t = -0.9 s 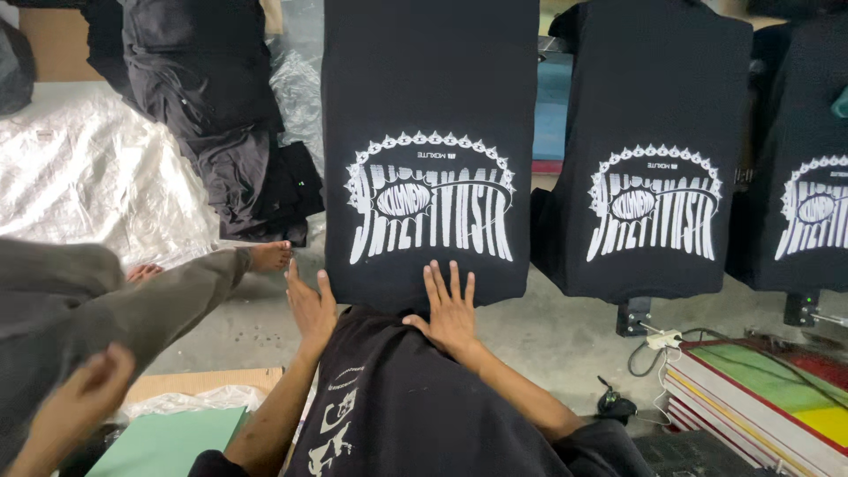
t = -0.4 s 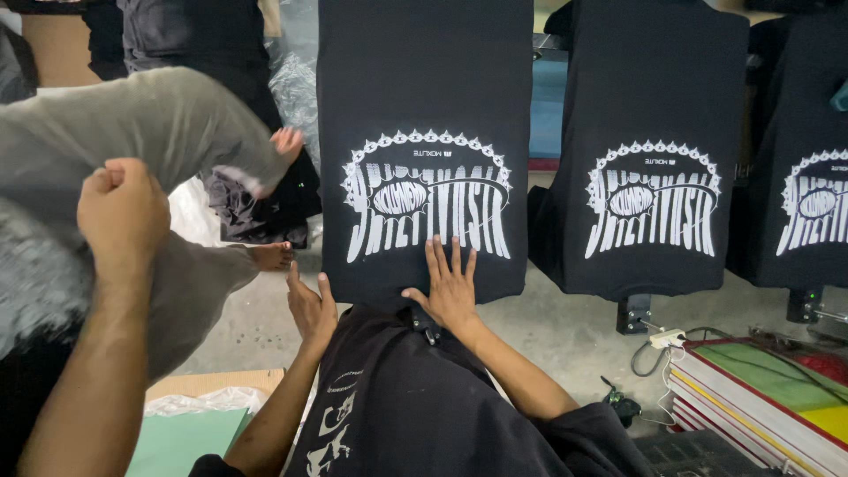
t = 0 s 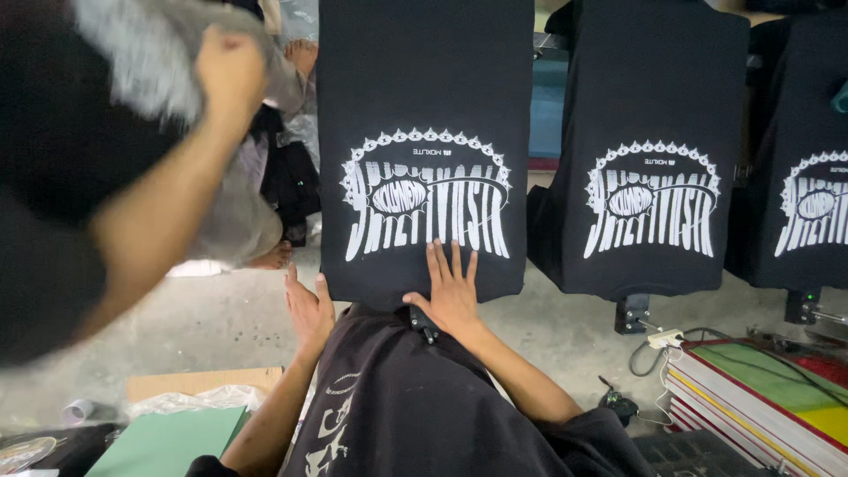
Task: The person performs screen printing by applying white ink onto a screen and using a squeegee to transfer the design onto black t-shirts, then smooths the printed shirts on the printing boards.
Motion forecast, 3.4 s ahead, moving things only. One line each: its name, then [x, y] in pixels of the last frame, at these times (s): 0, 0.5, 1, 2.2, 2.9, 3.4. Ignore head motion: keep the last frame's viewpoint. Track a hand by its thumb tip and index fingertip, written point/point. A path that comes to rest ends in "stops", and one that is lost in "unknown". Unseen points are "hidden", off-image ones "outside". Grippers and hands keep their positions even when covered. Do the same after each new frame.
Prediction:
left hand: [322, 284]/[293, 272] [328, 283]/[302, 269] [327, 283]/[301, 271] [418, 321]/[415, 284] [418, 320]/[414, 284] [446, 326]/[445, 285]
right hand: [402, 307]/[431, 251] [415, 308]/[444, 258] [416, 304]/[445, 252] [429, 301]/[466, 259] [443, 307]/[480, 266] [529, 322]/[530, 300]

